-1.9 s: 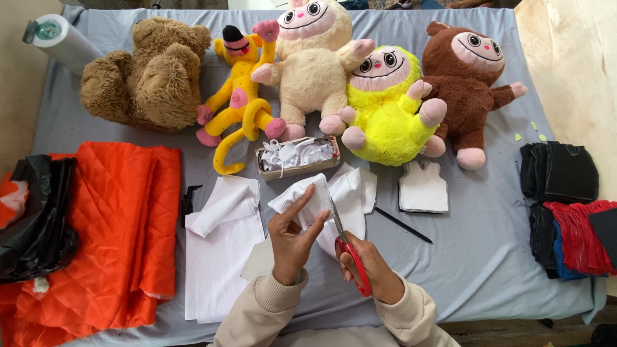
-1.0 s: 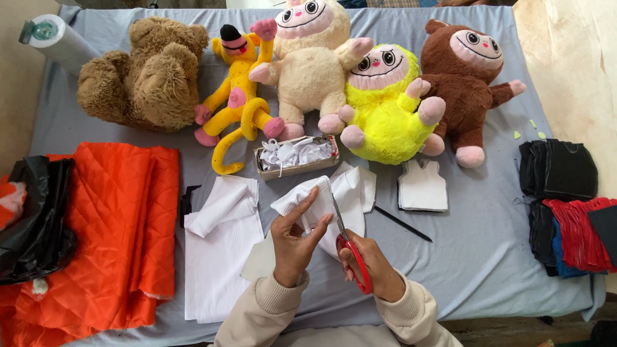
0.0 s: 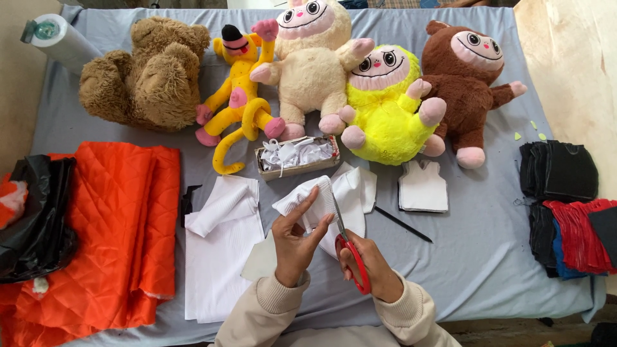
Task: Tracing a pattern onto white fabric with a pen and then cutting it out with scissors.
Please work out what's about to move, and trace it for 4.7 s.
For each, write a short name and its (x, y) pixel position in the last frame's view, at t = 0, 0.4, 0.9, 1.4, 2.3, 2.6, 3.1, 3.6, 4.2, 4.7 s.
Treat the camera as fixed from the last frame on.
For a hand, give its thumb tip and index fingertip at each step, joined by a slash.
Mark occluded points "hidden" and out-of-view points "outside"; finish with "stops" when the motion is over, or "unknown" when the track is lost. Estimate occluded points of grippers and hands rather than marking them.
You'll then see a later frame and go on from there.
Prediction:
left hand: (332, 217)/(315, 190) (338, 224)/(321, 196) (338, 225)/(321, 196) (338, 225)/(321, 196) (344, 233)/(328, 200) (336, 227)/(326, 201) (327, 220)/(318, 196) (327, 219)/(317, 191) stops

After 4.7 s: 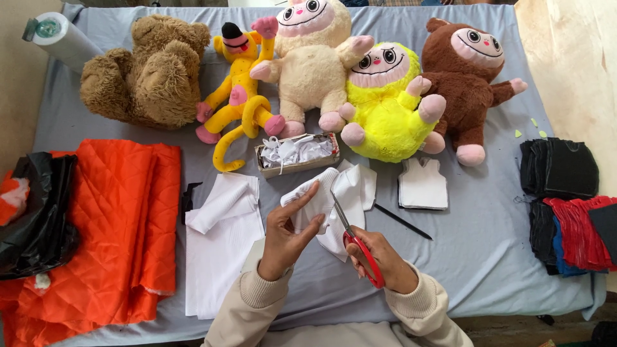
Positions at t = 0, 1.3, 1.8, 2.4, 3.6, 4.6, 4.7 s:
right hand: (346, 244)/(351, 254) (348, 242)/(351, 250) (348, 242)/(350, 249) (345, 241)/(350, 250) (349, 240)/(344, 247) (340, 247)/(326, 237) (338, 248)/(329, 246)

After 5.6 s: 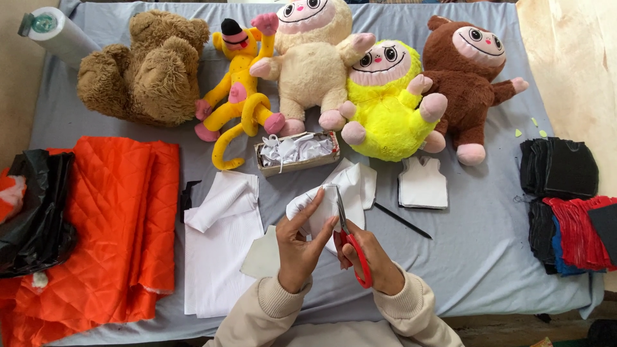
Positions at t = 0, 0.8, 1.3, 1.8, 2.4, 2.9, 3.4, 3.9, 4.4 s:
right hand: (347, 250)/(323, 223) (347, 248)/(325, 229) (346, 248)/(326, 234) (347, 249)/(325, 231) (346, 245)/(332, 239) (345, 242)/(335, 243) (346, 241)/(336, 243) (345, 239)/(341, 245) (345, 238)/(344, 246)

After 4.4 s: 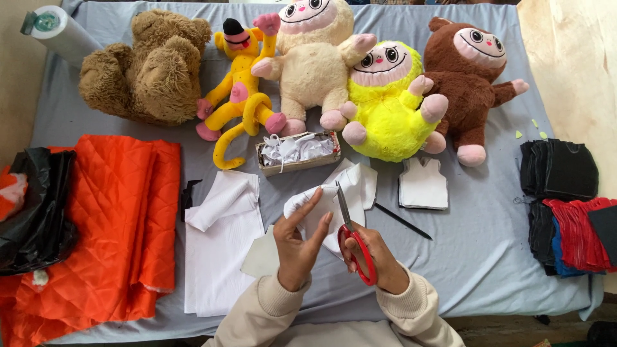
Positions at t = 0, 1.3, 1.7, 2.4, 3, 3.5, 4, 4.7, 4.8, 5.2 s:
left hand: (331, 215)/(319, 192) (338, 217)/(332, 190) (335, 215)/(328, 189) (331, 212)/(325, 180) (329, 212)/(324, 180) (326, 212)/(323, 182) (327, 213)/(324, 185) (327, 212)/(324, 184) (327, 213)/(323, 184) (310, 205)/(308, 171)
right hand: (345, 238)/(345, 246) (358, 247)/(340, 247) (355, 246)/(337, 247) (348, 247)/(346, 249) (347, 242)/(348, 249) (347, 242)/(353, 248) (351, 243)/(357, 247) (352, 242)/(361, 249) (351, 242)/(360, 249) (354, 233)/(361, 246)

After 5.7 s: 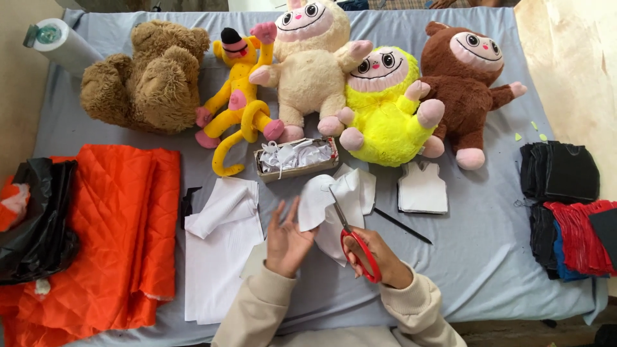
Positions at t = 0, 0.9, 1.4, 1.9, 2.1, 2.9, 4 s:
red-handled scissors: (350, 232) (343, 247) (347, 249) (349, 243) stops
white fabric piece with traced pattern: (317, 202) (304, 192) (304, 196) (308, 199) stops
left hand: (281, 203)/(298, 196) (305, 200)/(299, 182) (326, 209)/(306, 185) (332, 212)/(314, 186) stops
right hand: (343, 236)/(347, 256) (334, 257)/(341, 266) (347, 259)/(334, 262) (346, 252)/(337, 257) (347, 254)/(338, 258) (348, 256)/(341, 259) (350, 257)/(348, 260)

